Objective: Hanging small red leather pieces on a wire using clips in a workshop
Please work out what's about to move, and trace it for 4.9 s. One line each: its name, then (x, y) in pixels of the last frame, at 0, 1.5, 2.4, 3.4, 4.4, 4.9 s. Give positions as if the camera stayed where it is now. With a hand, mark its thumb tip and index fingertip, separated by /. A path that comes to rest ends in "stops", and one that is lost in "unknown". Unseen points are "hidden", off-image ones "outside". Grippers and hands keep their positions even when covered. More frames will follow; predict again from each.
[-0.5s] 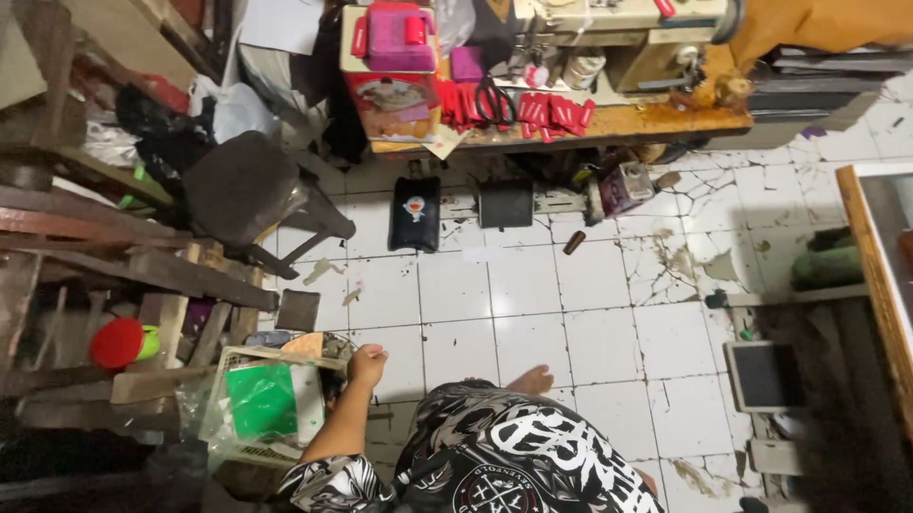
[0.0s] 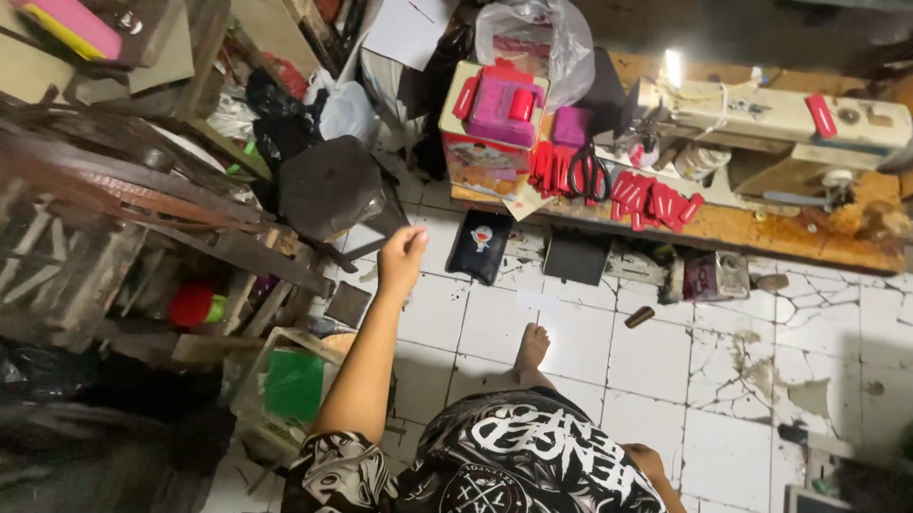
red leather label: (465, 97) (514, 85) (551, 114) (538, 118) (522, 111) (525, 116)
left hand: (422, 238)/(424, 231) (498, 67)/(504, 56) (547, 90)/(539, 97) (535, 85)/(530, 90) (509, 84)/(509, 87) (509, 94)/(505, 100)
right hand: (616, 448)/(615, 450) (559, 98)/(568, 70) (535, 101)/(538, 104) (526, 106)/(531, 108) (525, 107)/(526, 101) (531, 113)/(533, 108)

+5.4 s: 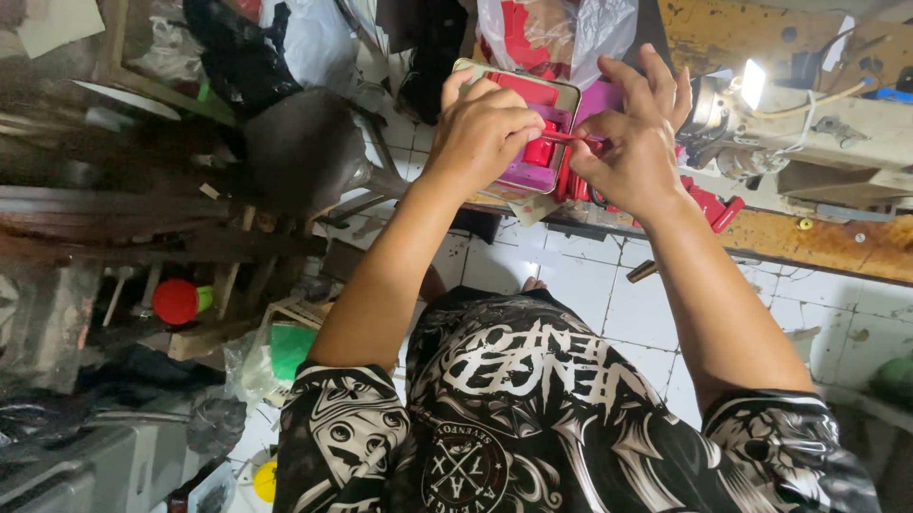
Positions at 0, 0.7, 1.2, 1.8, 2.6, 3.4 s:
left hand: (539, 127)/(538, 132) (535, 127)/(538, 128) (534, 128)/(537, 127) (527, 133)/(547, 77) (539, 121)/(568, 80) (524, 131)/(557, 98)
right hand: (578, 144)/(580, 136) (563, 149)/(578, 117) (553, 139)/(553, 136) (564, 141)/(567, 133) (561, 137)/(566, 131) (572, 148)/(575, 141)

